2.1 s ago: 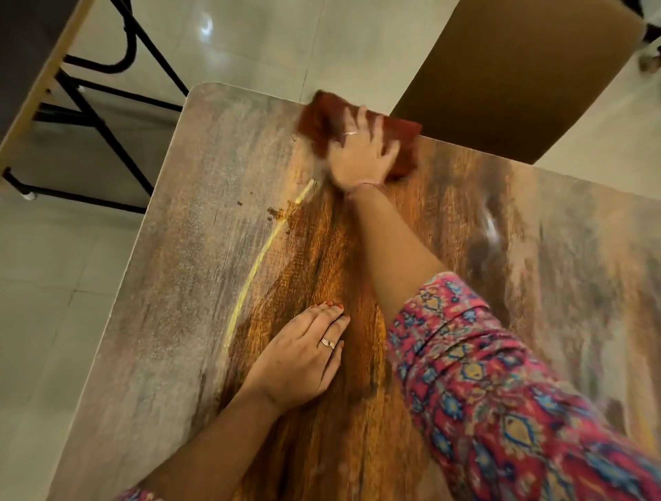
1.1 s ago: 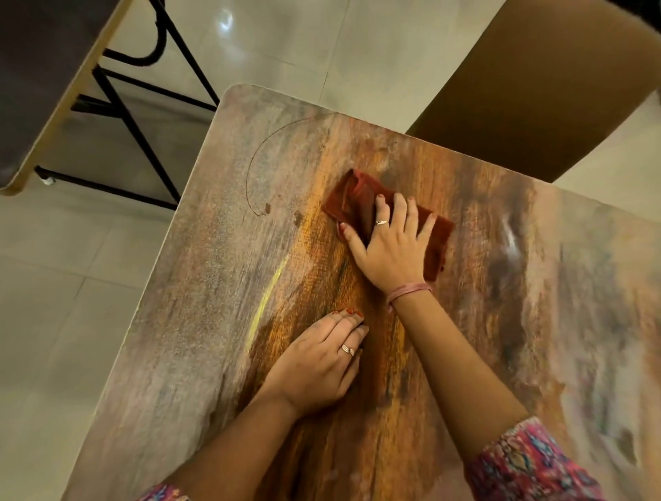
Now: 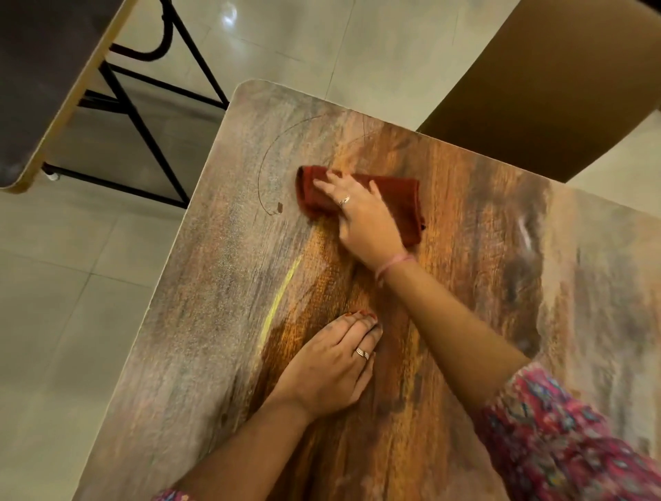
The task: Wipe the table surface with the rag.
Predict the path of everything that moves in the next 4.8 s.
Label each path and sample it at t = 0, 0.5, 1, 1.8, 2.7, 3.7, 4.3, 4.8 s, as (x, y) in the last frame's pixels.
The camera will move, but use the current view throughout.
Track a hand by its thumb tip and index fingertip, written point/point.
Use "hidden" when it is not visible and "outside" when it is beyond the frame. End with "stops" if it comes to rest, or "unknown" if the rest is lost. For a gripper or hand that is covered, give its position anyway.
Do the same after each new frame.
rust-red cloth rag: (362, 204) (379, 224) (384, 206) (359, 214) (324, 112) (364, 365) (355, 420) (308, 309)
left hand: (374, 357)/(376, 325) (376, 356)/(379, 323) (379, 354)/(380, 322) (377, 354)/(379, 324) (375, 354)/(376, 327) (328, 453)/(333, 428) outside (192, 473)/(207, 449)
right hand: (343, 207)/(321, 174) (360, 229)/(340, 192) (359, 213)/(345, 171) (339, 217)/(315, 179) (310, 121)/(281, 86) (339, 397)/(305, 360) (300, 439)/(301, 384) (270, 306)/(261, 272)

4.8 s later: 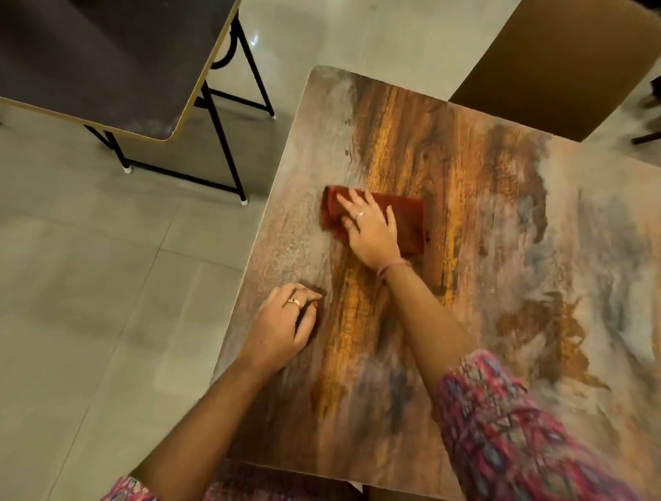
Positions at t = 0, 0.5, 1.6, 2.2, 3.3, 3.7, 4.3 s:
rust-red cloth rag: (374, 220) (317, 296) (303, 315) (303, 281) (311, 121) (337, 77) (348, 87)
left hand: (312, 305)/(317, 297) (265, 205)/(270, 202) (272, 183)/(276, 180) (271, 189)/(279, 182) (286, 147)/(295, 140) stops
right hand: (347, 217)/(339, 195) (278, 293)/(286, 266) (264, 316)/(268, 286) (276, 273)/(270, 249) (286, 114)/(287, 98) (313, 55)/(319, 48) (327, 65)/(336, 57)

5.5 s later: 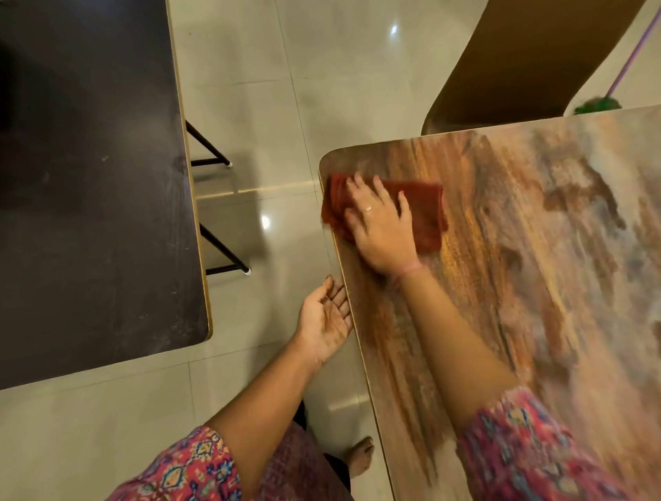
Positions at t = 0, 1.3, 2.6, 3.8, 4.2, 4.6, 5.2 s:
rust-red cloth rag: (384, 213) (442, 419) outside (467, 460) outside outside outside
left hand: (335, 280)/(353, 278) (347, 316)/(368, 320) (375, 425)/(397, 424) (369, 499)/(396, 492) outside outside outside
right hand: (351, 210)/(349, 181) (399, 400)/(400, 361) outside (426, 432)/(419, 408) outside outside outside

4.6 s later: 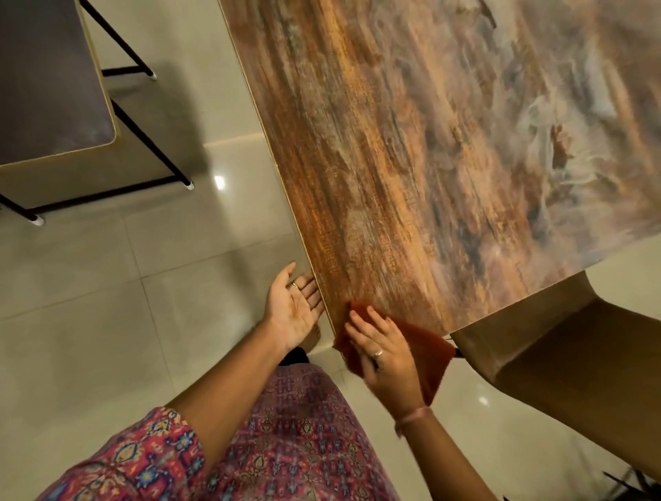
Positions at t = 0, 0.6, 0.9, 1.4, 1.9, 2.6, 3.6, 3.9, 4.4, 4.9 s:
rust-red cloth rag: (396, 351) (399, 316) (393, 243) (380, 236) (381, 305) (346, 267) (488, 284) (387, 338) (393, 337) (354, 151)
left hand: (297, 263)/(324, 267) (310, 260)/(327, 265) (311, 260)/(328, 266) (311, 260)/(327, 265) (308, 257)/(318, 264) (288, 258)/(314, 264) (310, 258)/(323, 267) (312, 262)/(333, 272) (300, 263)/(314, 264) (282, 207)/(299, 206)
right hand: (358, 343)/(345, 323) (362, 299)/(355, 281) (360, 218)/(356, 203) (349, 212)/(343, 198) (341, 287)/(330, 273) (308, 249)/(301, 234) (459, 265)/(456, 248) (344, 337)/(327, 320) (353, 354)/(335, 344) (316, 141)/(309, 123)

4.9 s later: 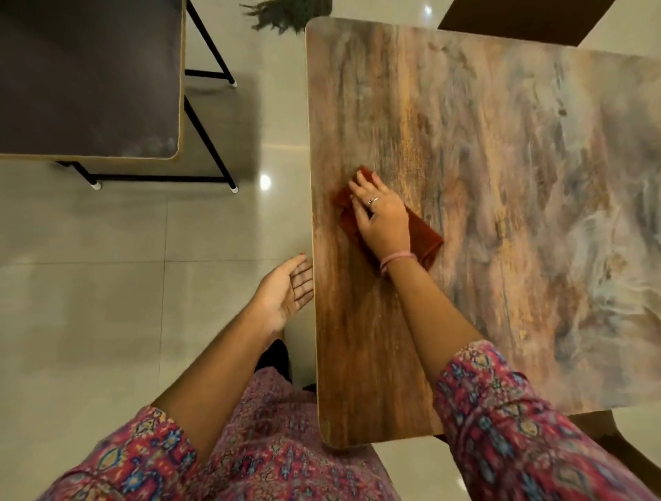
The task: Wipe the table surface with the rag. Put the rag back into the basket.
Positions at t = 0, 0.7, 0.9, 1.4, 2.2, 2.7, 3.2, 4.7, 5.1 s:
rust-red cloth rag: (388, 222) (359, 216) (362, 332) (343, 188) (366, 72) (360, 224) (367, 430) outside outside
left hand: (305, 256)/(321, 260) (293, 225)/(316, 234) (290, 216)/(317, 224) (282, 203)/(308, 208) (271, 212)/(298, 218) (291, 278)/(312, 278) (308, 431)/(325, 435) outside outside
right hand: (355, 203)/(353, 185) (323, 192)/(320, 176) (322, 318)/(316, 300) (306, 170)/(301, 157) (337, 36)/(352, 15) (324, 199)/(328, 172) (309, 447)/(313, 391) outside outside

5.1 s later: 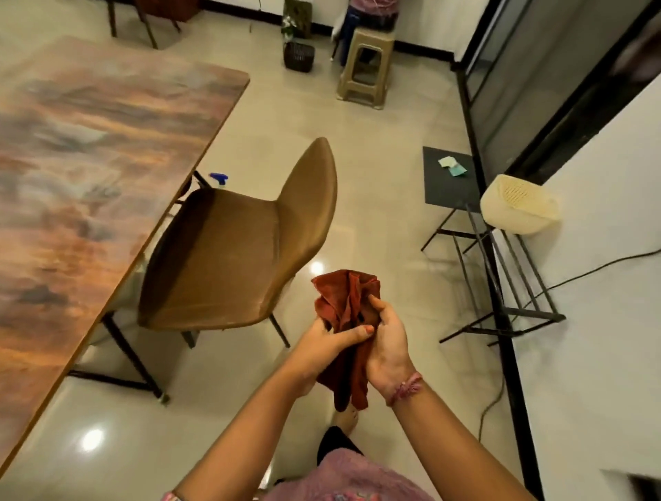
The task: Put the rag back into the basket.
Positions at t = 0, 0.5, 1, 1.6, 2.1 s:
rust-red cloth rag: (347, 329) (434, 258) (486, 222) (493, 180) (530, 182)
left hand: (374, 327)/(363, 306) (429, 227)/(425, 239) (458, 211)/(456, 220) (479, 164)/(477, 164) (521, 169)/(516, 161)
right hand: (369, 299)/(339, 294) (467, 228)/(442, 226) (519, 195)/(502, 192) (519, 184)/(532, 172) (546, 187)/(545, 182)

